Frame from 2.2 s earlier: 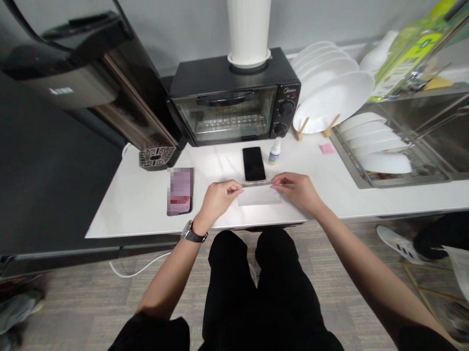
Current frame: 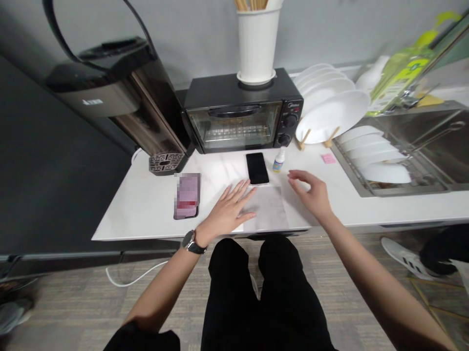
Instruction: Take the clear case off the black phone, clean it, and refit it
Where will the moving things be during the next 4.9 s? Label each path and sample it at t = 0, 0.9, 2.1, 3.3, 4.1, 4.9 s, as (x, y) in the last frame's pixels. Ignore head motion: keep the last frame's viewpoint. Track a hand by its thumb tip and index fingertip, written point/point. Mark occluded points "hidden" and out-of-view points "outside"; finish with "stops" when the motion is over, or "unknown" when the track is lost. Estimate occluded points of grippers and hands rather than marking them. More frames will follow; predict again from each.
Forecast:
small white spray bottle: (279, 160) (300, 160) (286, 175) hidden (302, 153) (298, 157)
left hand: (254, 215)/(257, 189) (245, 168)/(246, 172) (248, 158)/(249, 154) (246, 158)/(247, 153) (246, 160)/(249, 157) (243, 161)/(250, 160)
right hand: (287, 180)/(286, 171) (291, 159)/(293, 162) (276, 183)/(277, 164) (282, 194)/(264, 193) (289, 158)/(304, 132) (282, 176)/(273, 171)

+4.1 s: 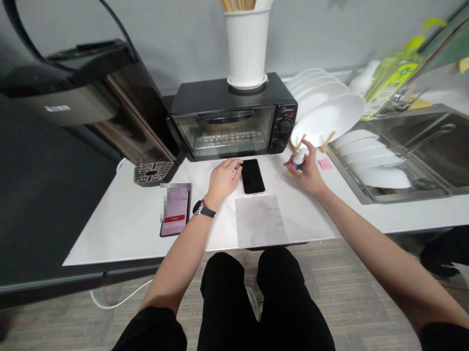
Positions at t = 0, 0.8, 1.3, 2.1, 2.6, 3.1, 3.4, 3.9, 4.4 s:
left hand: (240, 167)/(244, 164) (237, 169)/(245, 168) (238, 169)/(245, 169) (241, 171)/(247, 169) (257, 182)/(254, 175) (251, 182)/(245, 160) (248, 182)/(246, 159) (250, 184)/(250, 161) (253, 186)/(253, 162)
right hand: (286, 165)/(300, 137) (279, 184)/(270, 179) (287, 182)/(281, 174) (280, 186)/(273, 180) (283, 187)/(274, 186) (289, 183)/(279, 176) (294, 188)/(285, 183) (258, 153)/(255, 166) (264, 154)/(262, 166)

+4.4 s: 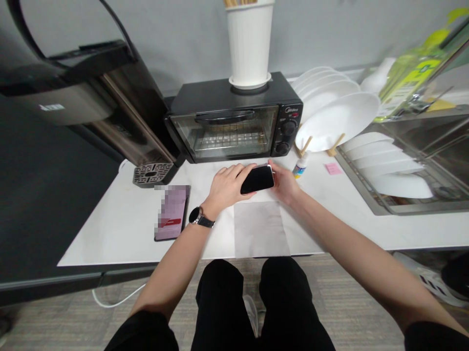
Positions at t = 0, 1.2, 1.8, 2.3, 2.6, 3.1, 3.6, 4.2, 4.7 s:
black smartphone: (257, 179) (255, 169) (227, 157) (224, 152) (251, 173) (257, 181) (252, 181) stops
clear phone case: (258, 180) (257, 172) (255, 165) (260, 180) (262, 178) (260, 179) (259, 181) (234, 211) (255, 214)
grey cleaning cloth: (260, 228) (260, 228) (260, 228) (260, 228) (260, 228) (260, 228) (260, 228) (260, 228) (294, 190)
left hand: (254, 191)/(255, 166) (261, 186)/(247, 151) (246, 171)/(227, 149) (235, 163)/(216, 139) (256, 186)/(250, 161) (258, 195)/(260, 174) (247, 170)/(251, 157) (234, 233)/(224, 201) (255, 237)/(244, 198)
right hand: (266, 158)/(263, 170) (268, 153)/(258, 170) (274, 154)/(262, 165) (281, 155)/(275, 166) (284, 155)/(277, 165) (282, 154)/(274, 165) (281, 155)/(273, 166) (272, 217)/(270, 209) (284, 207)/(280, 206)

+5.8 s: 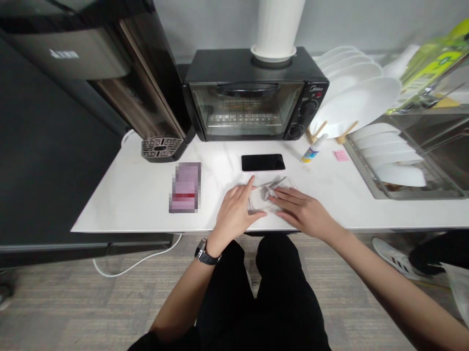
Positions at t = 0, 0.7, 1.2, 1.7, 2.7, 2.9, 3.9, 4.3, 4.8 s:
grey cleaning cloth: (270, 192) (277, 190) (259, 199) (274, 185) (262, 200) (287, 187) (261, 193) (288, 185) (281, 190)
right hand: (280, 211)/(269, 198) (279, 214)/(274, 200) (257, 226)/(254, 207) (266, 205)/(266, 187) (261, 226)/(256, 210) (285, 204)/(284, 193) (254, 220)/(256, 198) (279, 205)/(282, 190) (279, 215)/(278, 198)

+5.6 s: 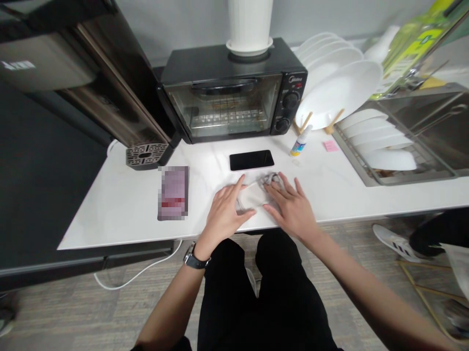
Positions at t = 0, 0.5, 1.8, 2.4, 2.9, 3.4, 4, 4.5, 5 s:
grey cleaning cloth: (270, 181) (279, 182) (266, 178) (265, 182) (280, 180) (265, 187) (264, 187) (248, 196) (244, 196)
right hand: (264, 205)/(264, 187) (269, 206)/(271, 186) (258, 205)/(262, 184) (257, 209)/(260, 186) (274, 205)/(275, 187) (267, 221)/(265, 200) (265, 219)/(264, 200) (245, 230)/(244, 209) (238, 228)/(239, 204)

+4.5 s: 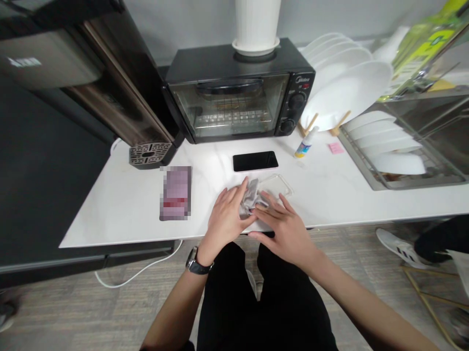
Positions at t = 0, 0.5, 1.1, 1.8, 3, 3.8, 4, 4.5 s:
grey cleaning cloth: (251, 198) (248, 198) (253, 191) (251, 197) (253, 194) (268, 193) (284, 180) (283, 182)
right hand: (249, 233)/(248, 211) (241, 230)/(242, 206) (243, 225)/(245, 200) (246, 229)/(244, 208) (248, 226)/(248, 204) (266, 217)/(262, 203) (270, 201)/(271, 189) (274, 203)/(276, 191)

